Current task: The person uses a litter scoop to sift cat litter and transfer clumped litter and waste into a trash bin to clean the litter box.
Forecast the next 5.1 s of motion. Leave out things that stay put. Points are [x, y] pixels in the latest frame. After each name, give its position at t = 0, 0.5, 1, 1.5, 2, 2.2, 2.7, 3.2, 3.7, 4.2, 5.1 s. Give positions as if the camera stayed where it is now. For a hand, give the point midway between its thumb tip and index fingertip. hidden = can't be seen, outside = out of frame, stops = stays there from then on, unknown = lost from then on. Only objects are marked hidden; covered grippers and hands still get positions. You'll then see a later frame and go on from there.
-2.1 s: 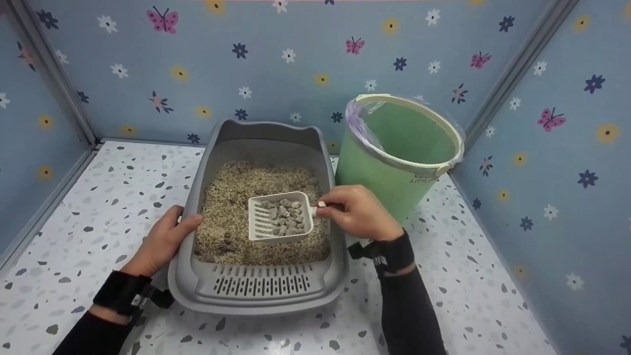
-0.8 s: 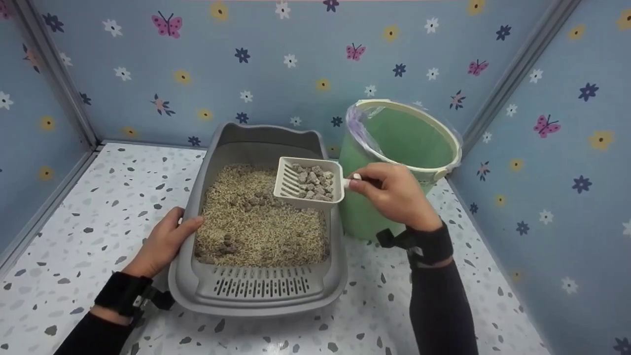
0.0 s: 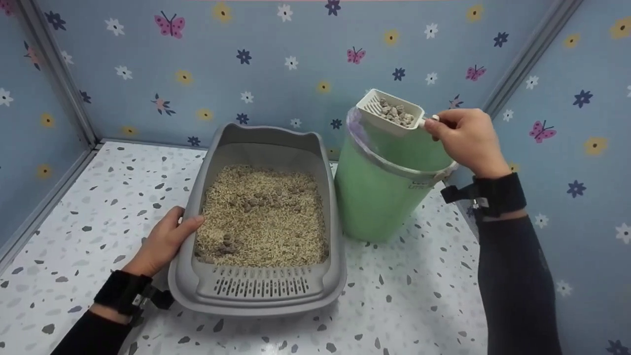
white slotted litter scoop: [392, 112] [404, 129] [403, 138] [410, 137] [409, 137] [416, 125] [371, 123] [307, 168] [280, 205] [247, 231] [240, 220]
bunch of gray litter clumps: [395, 114] [407, 131] [407, 139] hidden hidden hidden hidden hidden hidden hidden hidden
right hand: [419, 123] [425, 135] [421, 141] [435, 136] [439, 138] [442, 129] [402, 129] [330, 161] [302, 192] [273, 218] [265, 211]

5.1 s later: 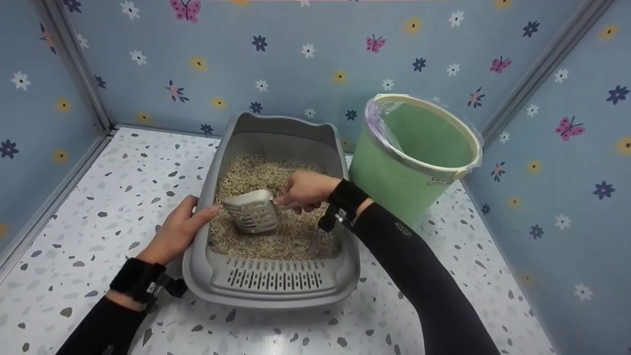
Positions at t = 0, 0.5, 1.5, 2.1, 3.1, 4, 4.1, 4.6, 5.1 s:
white slotted litter scoop: [253, 211] [273, 189] [319, 186] [322, 193] [308, 187] [267, 194] [264, 193] [251, 195] [249, 194]
bunch of gray litter clumps: [273, 192] [273, 192] [273, 192] [273, 192] [273, 192] [253, 191] [251, 190] [244, 192] [244, 191]
right hand: [279, 202] [292, 188] [326, 152] [318, 157] [316, 155] [284, 185] [282, 186] [270, 191] [268, 190]

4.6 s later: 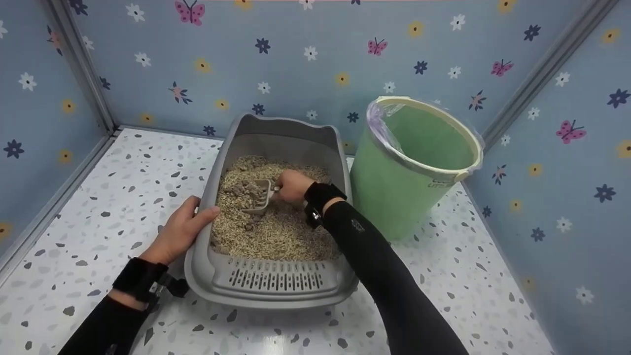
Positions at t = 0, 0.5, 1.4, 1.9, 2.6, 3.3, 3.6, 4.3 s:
white slotted litter scoop: [253, 196] [251, 195] [246, 185] [250, 175] [268, 163] [283, 179] [286, 184] [316, 190]
bunch of gray litter clumps: [246, 192] [246, 191] [247, 185] [251, 175] [269, 164] [284, 180] [288, 185] [320, 192]
right hand: [272, 192] [269, 191] [266, 186] [274, 180] [287, 174] [306, 193] [310, 196] [334, 196]

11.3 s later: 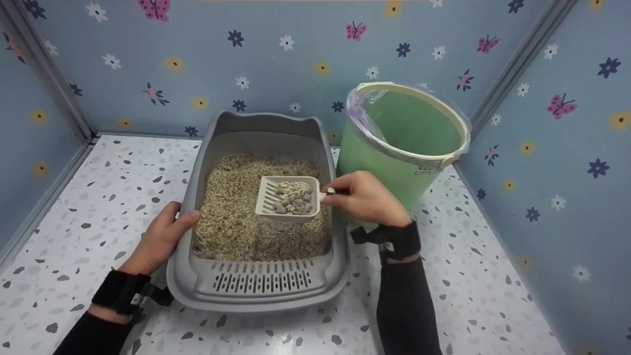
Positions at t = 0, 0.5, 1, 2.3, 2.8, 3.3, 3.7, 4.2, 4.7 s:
white slotted litter scoop: [291, 198] [291, 201] [290, 199] [278, 209] [295, 203] [296, 205] [296, 206] [288, 206] [291, 200]
bunch of gray litter clumps: [294, 200] [295, 203] [289, 200] [280, 211] [297, 205] [297, 207] [296, 209] [286, 209] [290, 202]

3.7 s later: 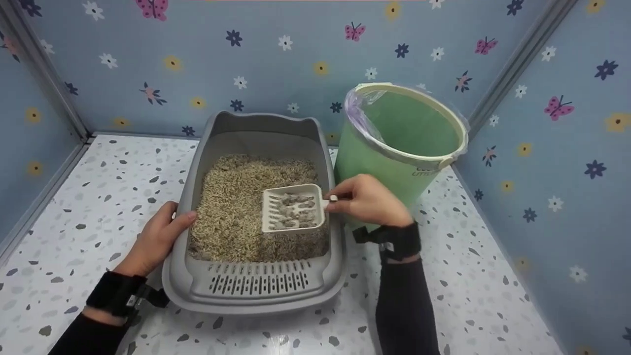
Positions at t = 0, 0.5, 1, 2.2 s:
white slotted litter scoop: [295, 207] [286, 207] [290, 201] [370, 101]
bunch of gray litter clumps: [295, 210] [284, 210] [289, 202] [371, 103]
right hand: [316, 203] [310, 202] [313, 196] [393, 119]

